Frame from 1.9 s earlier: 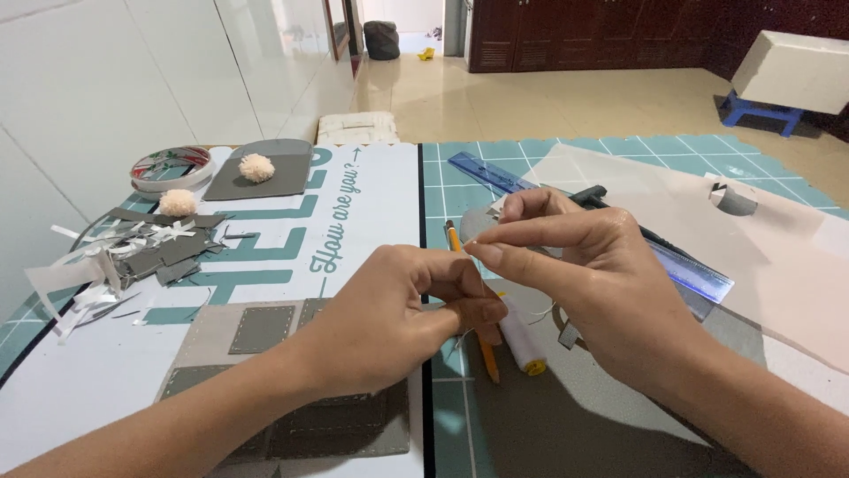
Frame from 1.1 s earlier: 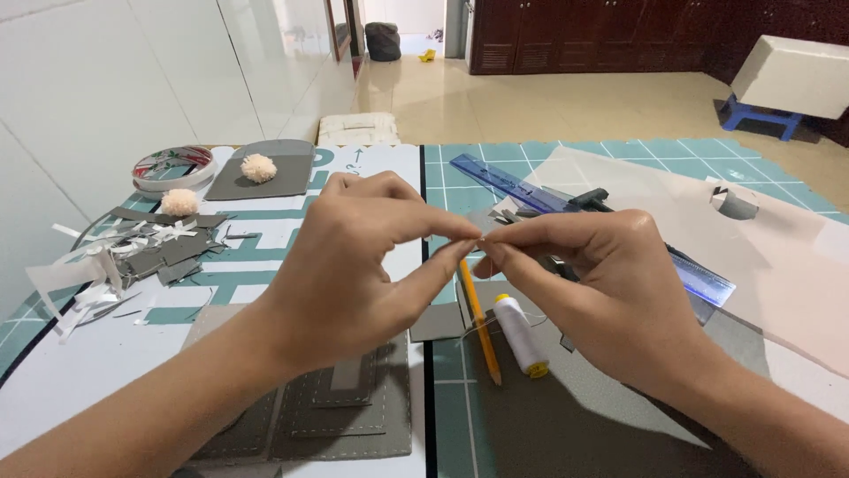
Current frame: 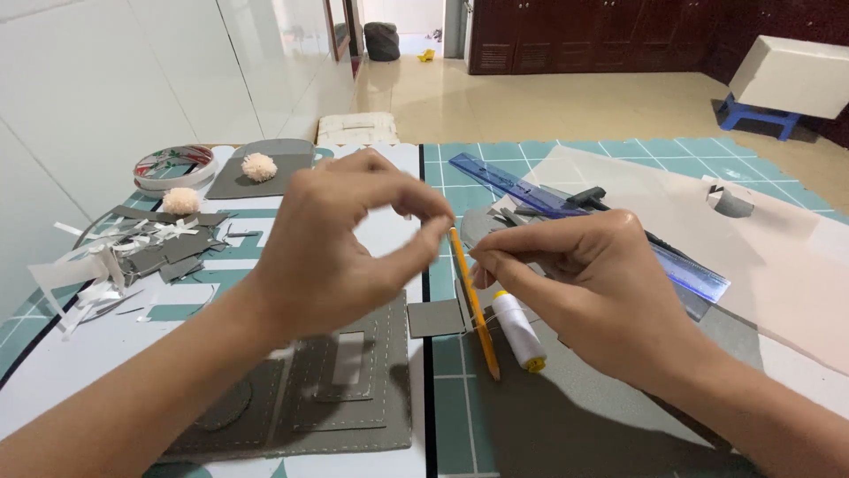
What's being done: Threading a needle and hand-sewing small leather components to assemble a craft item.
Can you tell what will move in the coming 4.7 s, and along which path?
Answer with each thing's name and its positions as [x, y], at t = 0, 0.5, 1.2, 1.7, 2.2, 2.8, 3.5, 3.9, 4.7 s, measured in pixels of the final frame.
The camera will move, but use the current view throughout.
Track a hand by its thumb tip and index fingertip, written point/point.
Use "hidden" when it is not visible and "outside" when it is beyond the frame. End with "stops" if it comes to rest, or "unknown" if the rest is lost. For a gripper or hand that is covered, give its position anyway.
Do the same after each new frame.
small gray leather square: [435, 317] [435, 317] [435, 317] [435, 317] [435, 317] [435, 317] [436, 320] [442, 242] [472, 231]
sewing needle: [470, 252] [466, 238] hidden hidden hidden hidden hidden hidden [480, 234]
length of white thread: [478, 319] [476, 323] [472, 314] hidden hidden [641, 135] hidden hidden hidden
left hand: [440, 223]/[450, 226] [456, 220]/[445, 239] [458, 231]/[450, 243] [406, 176]/[404, 199] [260, 83]/[266, 116] [389, 205]/[372, 236] [436, 354]/[424, 305] [445, 266]/[430, 258] [451, 230]/[457, 224]
right hand: [484, 254]/[473, 289] [485, 251]/[470, 251] [507, 210]/[452, 203] [526, 212]/[504, 213] [620, 146]/[606, 165] [682, 130]/[675, 123] [732, 57]/[765, 42] [501, 232]/[490, 248] [499, 238]/[485, 261]

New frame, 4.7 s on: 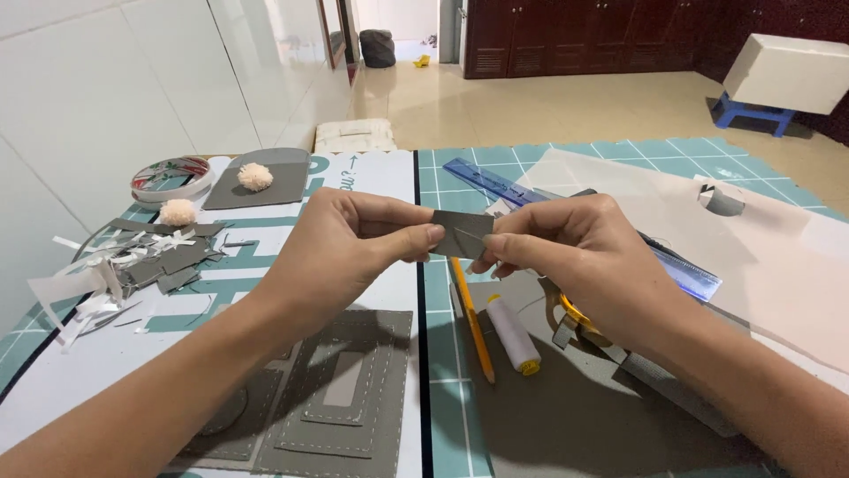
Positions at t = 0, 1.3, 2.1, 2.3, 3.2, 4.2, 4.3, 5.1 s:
left hand: [441, 233]/[447, 227] [445, 241]/[447, 241] [446, 243]/[456, 239] [442, 235]/[423, 211] [444, 228]/[460, 206] [454, 243]/[445, 234] [435, 241]/[446, 231] [418, 231]/[431, 252]
right hand: [488, 240]/[475, 263] [487, 243]/[483, 275] [481, 248]/[466, 274] [518, 226]/[509, 256] [497, 235]/[498, 264] [494, 242]/[488, 264] [500, 241]/[494, 265] [492, 257]/[496, 284]

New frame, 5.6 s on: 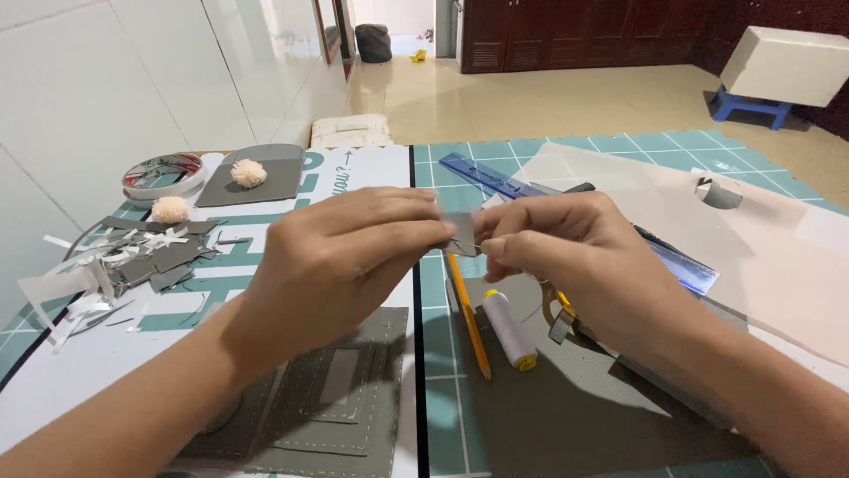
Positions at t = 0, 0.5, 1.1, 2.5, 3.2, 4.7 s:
small gray leather square: [454, 232] [441, 258] [451, 261] [449, 236] [449, 238] [449, 226]
sewing needle: [466, 244] [474, 246] hidden [468, 233] [467, 236] [448, 221]
length of white thread: [529, 315] [479, 297] [512, 290] [525, 315] [524, 317] hidden
left hand: [431, 240]/[448, 232] [444, 259]/[465, 247] [448, 265]/[485, 239] [449, 237]/[446, 233] [451, 238]/[445, 233] [436, 239]/[436, 230]
right hand: [488, 247]/[489, 272] [483, 245]/[493, 268] [483, 251]/[461, 266] [486, 240]/[498, 268] [484, 243]/[496, 270] [509, 198]/[480, 235]

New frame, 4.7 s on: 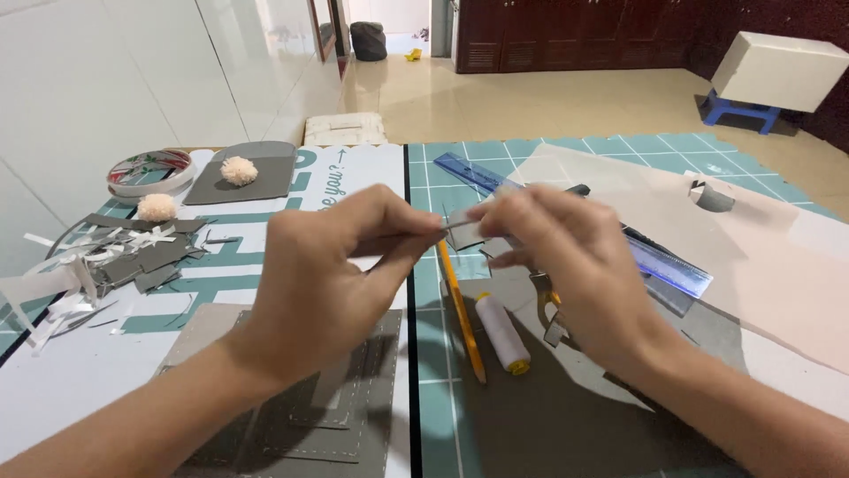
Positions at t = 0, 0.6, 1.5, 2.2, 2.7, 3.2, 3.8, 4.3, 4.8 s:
small gray leather square: [448, 227] [458, 264] [460, 301] [456, 249] [443, 228] [451, 234] [452, 233] [459, 237] [463, 235]
sewing needle: [447, 222] hidden hidden hidden [480, 241] [470, 245] [468, 246] [473, 247] [474, 236]
length of white thread: hidden [512, 210] [569, 242] [524, 282] [499, 278] [487, 287] [486, 290] stops
left hand: [434, 240]/[434, 231] [440, 262]/[452, 257] [451, 292]/[468, 292] [459, 304]/[475, 234] [433, 223]/[449, 227] [447, 231]/[456, 234] [446, 233]/[456, 234] [446, 252]/[465, 231] [453, 250]/[469, 225]
right hand: [509, 199]/[478, 236] [554, 164]/[538, 175] [668, 99]/[663, 103] [594, 121]/[584, 138] [501, 230]/[504, 264] [483, 246]/[502, 281] [480, 250]/[499, 285] [489, 247]/[492, 278] [477, 244]/[489, 281]

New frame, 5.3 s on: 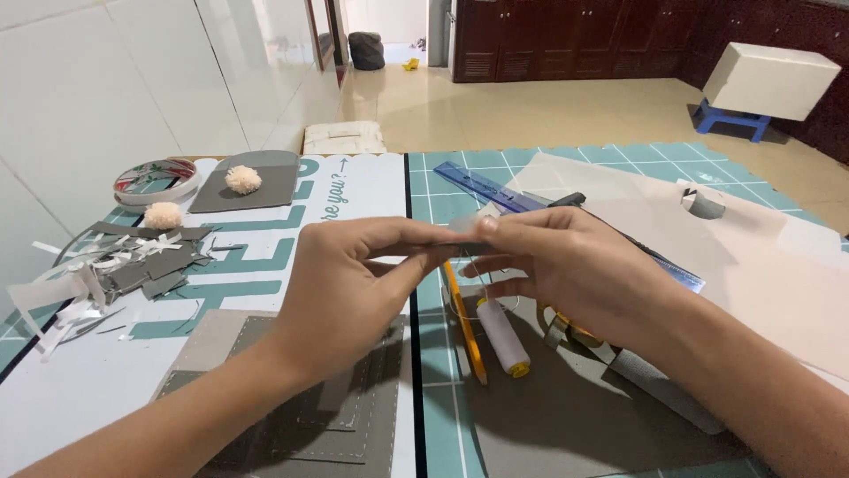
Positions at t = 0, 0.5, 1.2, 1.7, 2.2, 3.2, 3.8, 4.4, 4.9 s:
small gray leather square: [470, 247] [473, 255] [466, 264] [447, 246] [447, 249] [452, 256] stops
length of white thread: [483, 285] [486, 300] [527, 249] [542, 228] [547, 229] [493, 293] [493, 301] stops
left hand: [445, 248]/[462, 235] [463, 264]/[473, 257] [456, 271]/[455, 278] [443, 253]/[461, 246] [439, 255]/[461, 249] [451, 261]/[451, 264] [450, 263]/[456, 265] stops
right hand: [477, 224]/[449, 245] [485, 224]/[489, 251] [580, 182]/[580, 157] [627, 133]/[621, 137] [649, 146]/[641, 139] [481, 268]/[487, 291] [481, 273]/[490, 293] [482, 271]/[492, 295] [484, 275]/[500, 302]

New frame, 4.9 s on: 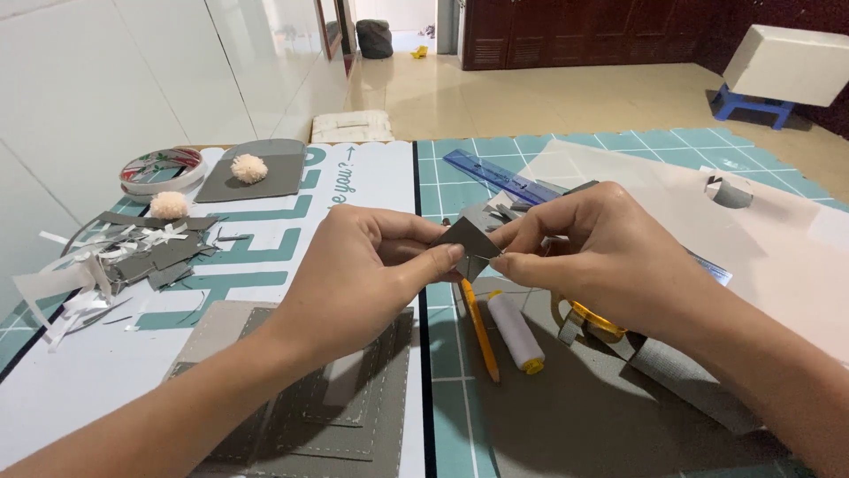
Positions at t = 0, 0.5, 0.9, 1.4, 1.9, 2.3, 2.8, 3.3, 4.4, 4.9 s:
sewing needle: hidden hidden hidden hidden [479, 249] [490, 235] [474, 226] [472, 237] stops
length of white thread: [504, 292] [507, 288] [498, 294] [517, 298] [525, 293] [531, 277] [462, 271] [473, 255] [470, 248] [471, 241]
left hand: [462, 253]/[471, 252] [454, 260]/[485, 253] [459, 268]/[493, 261] [455, 267]/[484, 252] [408, 254]/[466, 253] [436, 255]/[456, 262] [455, 248]/[465, 250] [453, 246]/[458, 242] [458, 246]/[449, 246] [454, 239]/[445, 234]
right hand: [498, 263]/[514, 291] [497, 257]/[511, 285] [500, 266]/[498, 285] [494, 254]/[507, 274] [479, 242]/[495, 273] [496, 222]/[496, 239] [494, 219]/[497, 230] [492, 229]/[507, 250] [490, 237]/[512, 260] [487, 236]/[511, 258]

